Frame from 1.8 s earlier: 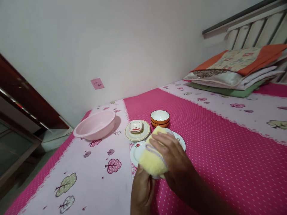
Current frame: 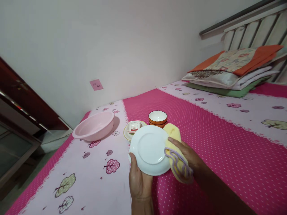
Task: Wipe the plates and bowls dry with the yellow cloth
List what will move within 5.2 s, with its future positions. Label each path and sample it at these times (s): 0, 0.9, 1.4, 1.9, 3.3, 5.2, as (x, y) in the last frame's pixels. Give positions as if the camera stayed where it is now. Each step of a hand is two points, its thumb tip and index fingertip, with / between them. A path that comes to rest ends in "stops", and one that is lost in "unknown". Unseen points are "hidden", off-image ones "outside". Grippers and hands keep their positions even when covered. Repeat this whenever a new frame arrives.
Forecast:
yellow cloth: (176, 154) (149, 177) (176, 141) (151, 155) (152, 158) (175, 165)
black-rimmed white plate with gray flowers: (151, 150) (144, 152) (151, 153) (149, 153) (149, 152) (146, 151)
left hand: (132, 152)/(138, 142) (136, 151)/(147, 150) (139, 148)/(142, 142) (141, 149)/(145, 140) (135, 149)/(145, 142) (131, 151)/(133, 142)
right hand: (166, 138)/(163, 140) (160, 185)/(140, 166) (178, 139)/(175, 138) (169, 168)/(149, 150) (161, 162)/(150, 162) (184, 161)/(182, 165)

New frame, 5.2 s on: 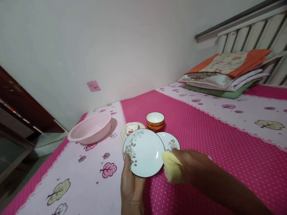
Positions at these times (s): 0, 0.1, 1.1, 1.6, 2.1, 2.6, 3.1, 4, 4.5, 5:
yellow cloth: (173, 167) (176, 166) (169, 183) (165, 193) (193, 164) (193, 163) (191, 165) (189, 167) (193, 166) (196, 165)
black-rimmed white plate with gray flowers: (144, 153) (141, 152) (145, 183) (140, 159) (168, 144) (171, 144) (169, 144) stops
left hand: (128, 153)/(131, 144) (126, 153)/(128, 144) (129, 158)/(131, 158) (121, 155)/(125, 153) (153, 150)/(156, 150) (164, 154)/(161, 150) (159, 153)/(155, 151) (157, 153)/(156, 151) (159, 152)/(154, 147) unknown

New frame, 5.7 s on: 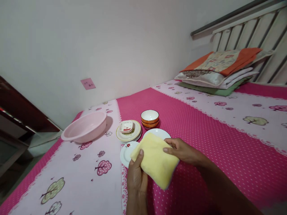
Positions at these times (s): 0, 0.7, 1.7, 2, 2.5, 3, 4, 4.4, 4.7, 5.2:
yellow cloth: (156, 158) (171, 152) (186, 145) (169, 157) (187, 125) (150, 152) (151, 157) (148, 158) (151, 160) (153, 154)
left hand: (145, 148)/(143, 143) (173, 158)/(170, 148) (185, 167)/(178, 150) (162, 150)/(158, 143) (178, 161)/(173, 154) (143, 146)/(148, 141) (141, 146)/(148, 143) (140, 146)/(145, 145) (134, 146)/(142, 141) (151, 156)/(147, 143)
right hand: (163, 150)/(162, 151) (168, 144)/(165, 144) unknown

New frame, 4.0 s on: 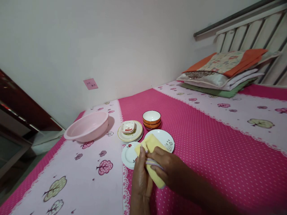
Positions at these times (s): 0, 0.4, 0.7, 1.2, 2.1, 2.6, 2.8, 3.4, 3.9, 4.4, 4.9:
yellow cloth: (152, 158) (150, 158) (153, 160) (155, 154) (147, 163) (147, 165) (144, 168) (162, 136) (161, 138) (158, 139) (160, 142)
left hand: (143, 146)/(150, 143) (141, 146)/(147, 145) (136, 146)/(144, 141) (153, 156)/(149, 143) (135, 150)/(134, 146) (138, 153)/(136, 156) (134, 152)/(132, 154) (120, 151)/(122, 147) (123, 155)/(123, 150) (126, 154)/(126, 150) (113, 161)/(112, 160)
right hand: (155, 164)/(148, 166) (155, 170)/(150, 167) (155, 156)/(152, 151) (159, 141)/(155, 142) (153, 160)/(148, 149) (150, 164)/(148, 162) (148, 167)/(146, 166) (169, 135)/(168, 135) (170, 137)/(169, 132) (155, 151)/(154, 139) (170, 144)/(171, 134)

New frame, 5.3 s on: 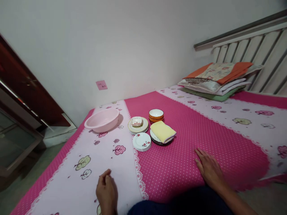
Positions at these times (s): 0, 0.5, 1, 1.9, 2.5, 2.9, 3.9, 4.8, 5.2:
left hand: (109, 174)/(109, 170) (119, 175)/(118, 167) (122, 175)/(120, 165) (120, 180)/(117, 169) (117, 180)/(116, 173) unknown
right hand: (196, 158)/(195, 150) (195, 155)/(196, 149) (191, 150)/(195, 144) (190, 158)/(189, 149) (189, 158)/(188, 151) (185, 167)/(182, 163) (164, 143)/(159, 129) (163, 153)/(159, 140) (151, 161)/(150, 173)

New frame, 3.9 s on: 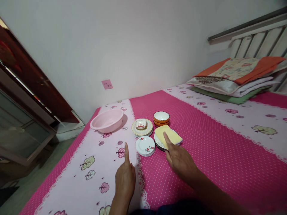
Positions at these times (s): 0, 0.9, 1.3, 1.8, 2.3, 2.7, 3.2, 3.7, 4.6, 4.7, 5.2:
stack of small white plates with red flowers: (145, 146) (145, 146) (145, 146) (145, 146) (145, 146) (145, 146) (146, 146) (143, 147) (114, 149) (109, 149) (98, 151)
left hand: (134, 168)/(127, 148) (139, 174)/(131, 155) (145, 177)/(151, 175) unknown
right hand: (168, 152)/(164, 136) (168, 161)/(164, 146) (154, 170)/(152, 181) unknown

